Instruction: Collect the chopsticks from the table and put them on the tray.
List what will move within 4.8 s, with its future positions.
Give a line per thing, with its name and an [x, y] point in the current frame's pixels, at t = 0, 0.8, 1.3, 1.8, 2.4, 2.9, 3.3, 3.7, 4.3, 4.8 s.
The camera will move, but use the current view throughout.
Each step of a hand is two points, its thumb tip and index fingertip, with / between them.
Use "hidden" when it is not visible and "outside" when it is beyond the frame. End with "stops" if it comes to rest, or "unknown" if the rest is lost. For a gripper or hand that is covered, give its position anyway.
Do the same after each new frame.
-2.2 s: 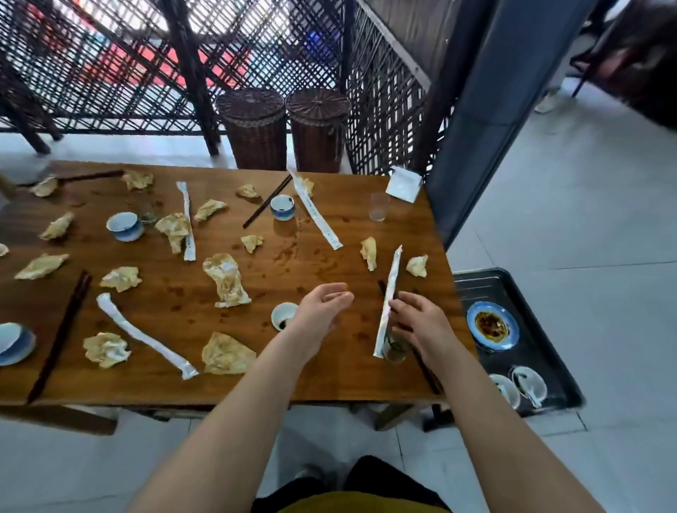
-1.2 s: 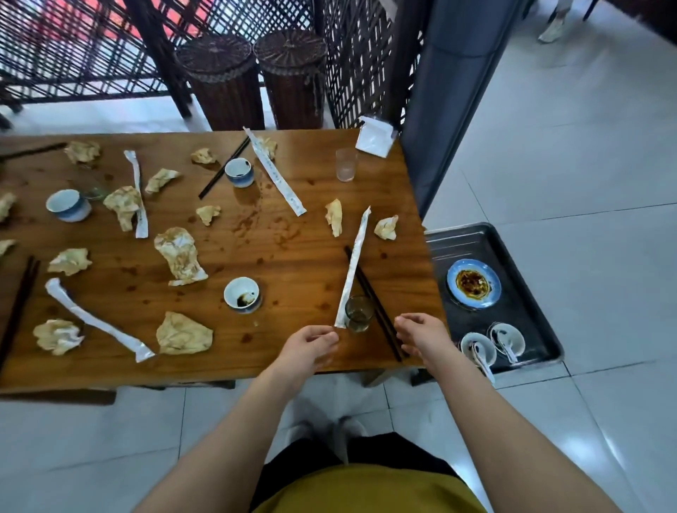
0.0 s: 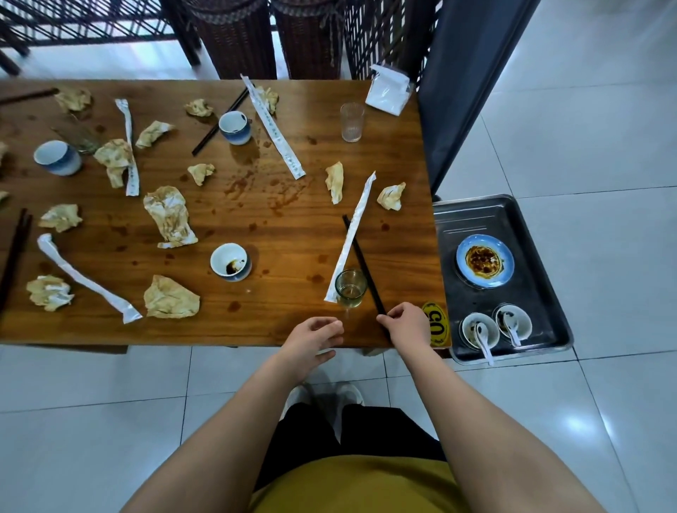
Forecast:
pair of black chopsticks: [366, 275] [368, 276] [367, 275] [372, 277] [379, 287] [412, 275] [402, 251] [357, 257] [327, 268] [264, 289]
left hand: [340, 323]/[339, 323] [340, 330]/[340, 333] [346, 331]/[344, 334] [352, 330]/[351, 332] [367, 321]/[366, 324] [388, 309]/[392, 315] [399, 257]/[406, 261] [365, 247]/[376, 248] [337, 258]/[350, 256] [275, 283]/[292, 276]
right hand: [379, 312]/[389, 314] [384, 315]/[390, 316] [381, 314]/[386, 319] [385, 310]/[386, 314] [389, 320]/[386, 323] [420, 309]/[418, 313] [411, 299]/[406, 300] [371, 301]/[369, 306] [331, 299]/[327, 303] [274, 327]/[271, 330]

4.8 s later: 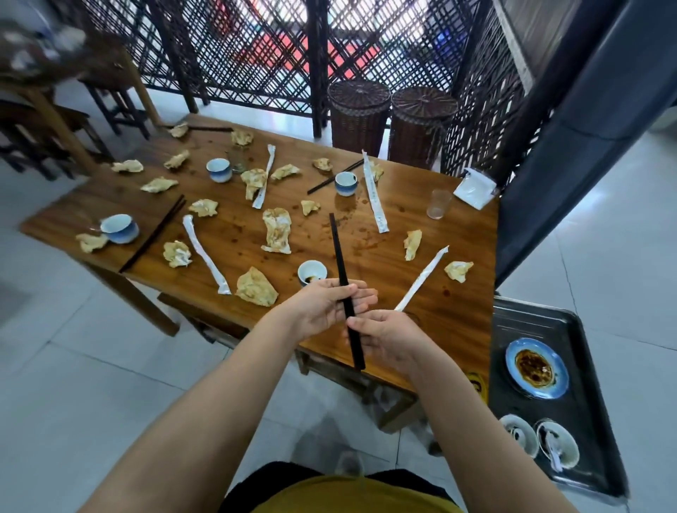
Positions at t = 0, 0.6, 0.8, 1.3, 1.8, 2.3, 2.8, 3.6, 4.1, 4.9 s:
pair of black chopsticks: [345, 291] [202, 313] [144, 322] [43, 325] [61, 265] [95, 218] [100, 188] [89, 187] [91, 190] [96, 196]
left hand: [356, 288]/[369, 289] [215, 307]/[236, 304] [157, 315]/[182, 311] [54, 308]/[86, 308] [73, 255]/[92, 256] [101, 210]/[122, 214] [106, 180]/[122, 189] [91, 182]/[104, 190] [94, 185]/[107, 193] [100, 191]/[112, 199]
right hand: [346, 320]/[341, 323] [200, 346]/[196, 350] [142, 360]/[139, 362] [30, 364]/[34, 363] [52, 289]/[53, 294] [87, 237]/[91, 240] [88, 206]/[97, 211] [124, 228]/[135, 240] [136, 256]/[151, 261] [128, 254]/[140, 259]

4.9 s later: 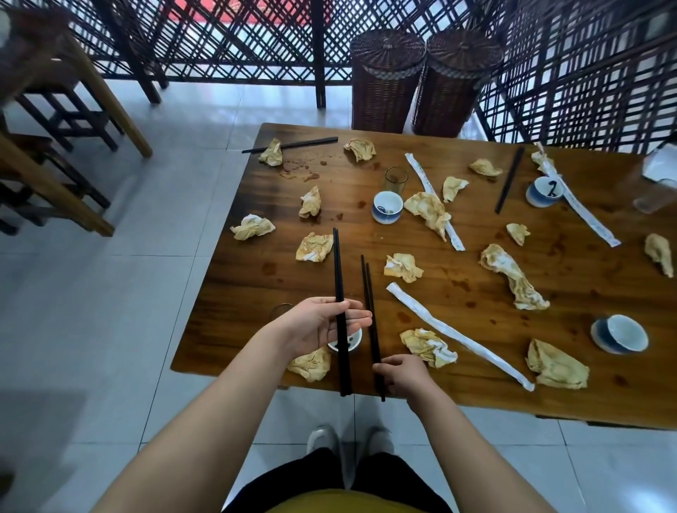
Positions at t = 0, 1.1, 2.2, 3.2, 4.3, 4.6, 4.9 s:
pair of black chopsticks: [341, 311] [335, 297] [322, 305] [326, 398] [52, 491] outside outside
pair of black chopsticks: [373, 328] [351, 302] [329, 303] [336, 395] [69, 482] outside outside
left hand: [350, 305]/[363, 309] [342, 292]/[358, 292] [332, 300]/[346, 294] [333, 368]/[349, 364] [85, 447]/[113, 447] [12, 472]/[37, 473] [4, 443]/[16, 450]
right hand: [373, 365]/[377, 363] [360, 343]/[350, 340] [327, 344]/[323, 346] [334, 451]/[335, 456] outside outside outside

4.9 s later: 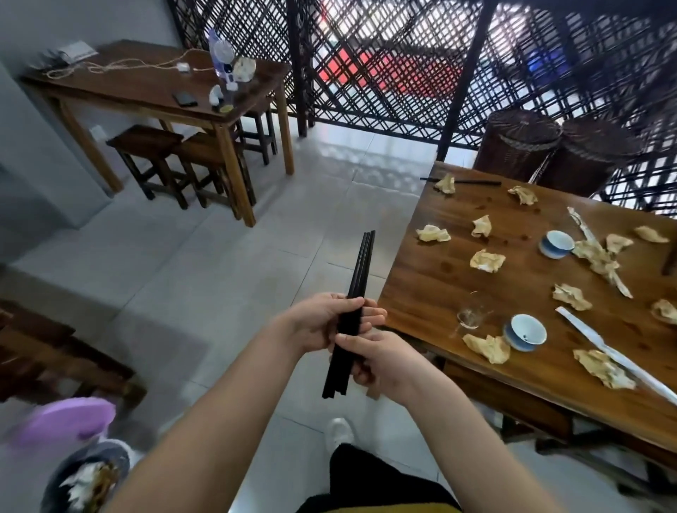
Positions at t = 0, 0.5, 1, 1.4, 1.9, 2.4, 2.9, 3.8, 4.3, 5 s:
pair of black chopsticks: [346, 314] [339, 246] [336, 220] [321, 185] [306, 152] [330, 130] [361, 103] [393, 76] [418, 81] [489, 96]
pair of black chopsticks: [357, 313] [346, 246] [342, 219] [327, 185] [311, 152] [334, 130] [364, 103] [395, 77] [420, 81] [491, 97]
left hand: [364, 304]/[374, 309] [353, 242]/[360, 246] [349, 215]/[355, 219] [332, 182]/[337, 185] [316, 151]/[321, 154] [339, 130]/[343, 132] [368, 104]/[372, 107] [400, 80]/[401, 82] [425, 84]/[425, 85] [494, 100]/[493, 100]
right hand: [330, 340]/[331, 349] [326, 263]/[325, 270] [327, 232]/[328, 236] [311, 194]/[308, 202] [297, 162]/[292, 166] [320, 136]/[317, 140] [351, 107]/[348, 110] [380, 74]/[379, 80] [407, 83]/[405, 82] [474, 97]/[474, 97]

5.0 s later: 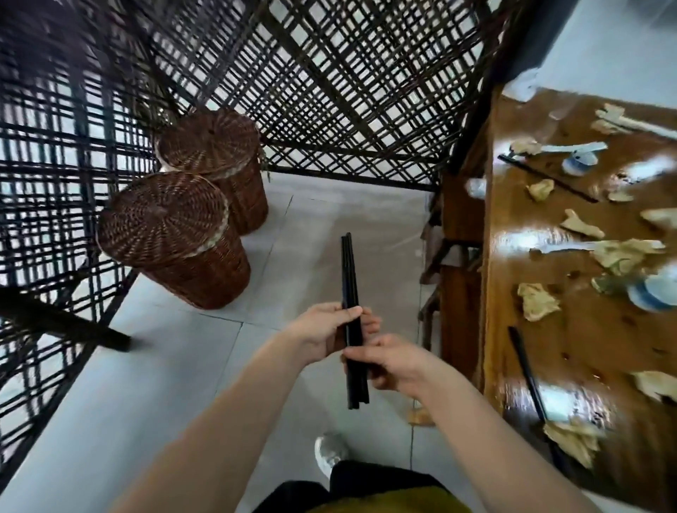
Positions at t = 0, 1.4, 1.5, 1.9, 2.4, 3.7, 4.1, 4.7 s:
pair of black chopsticks: [349, 320] [442, 235] [451, 236] [495, 247] [553, 264] [549, 278] [544, 279] [539, 282]
pair of black chopsticks: [357, 318] [447, 239] [456, 240] [499, 252] [556, 270] [549, 282] [544, 283] [538, 287]
crumpled stained napkin: [574, 439] [574, 439] [574, 439] [574, 439] [574, 439] [574, 439] [577, 435] [585, 428]
left hand: [361, 312]/[371, 316] [456, 240]/[458, 250] [464, 242]/[464, 252] [507, 256]/[506, 265] [562, 274]/[560, 283] [555, 287]/[548, 294] [551, 287]/[544, 296] [547, 290]/[537, 299]
right hand: [341, 356]/[349, 359] [418, 235]/[415, 242] [426, 235]/[421, 240] [465, 243]/[462, 242] [525, 256]/[516, 259] [525, 349]/[510, 352] [518, 349]/[508, 357] [513, 348]/[508, 342]

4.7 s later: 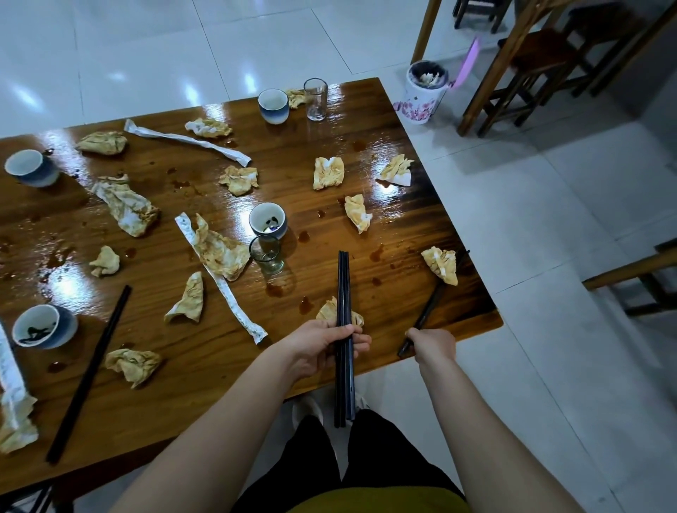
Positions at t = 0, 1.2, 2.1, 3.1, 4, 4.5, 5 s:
pair of black chopsticks: [342, 337] [357, 323] [345, 324] [262, 361] [12, 452] outside outside
pair of black chopsticks: [349, 336] [363, 321] [352, 320] [267, 355] [19, 447] outside outside
pair of black chopsticks: [434, 301] [384, 314] [357, 314] [273, 349] [35, 438] outside outside
crumpled stained napkin: [441, 264] [414, 267] [414, 267] [414, 267] [414, 267] [414, 267] hidden
left hand: [353, 328]/[363, 333] [368, 316]/[374, 314] [356, 310]/[359, 304] [270, 340]/[276, 331] [50, 424]/[58, 416] outside outside
right hand: [408, 333]/[411, 340] [396, 365]/[385, 356] [376, 365]/[363, 361] [283, 394]/[295, 397] [11, 504]/outside [35, 428]/[23, 445] [67, 405]/[91, 409]

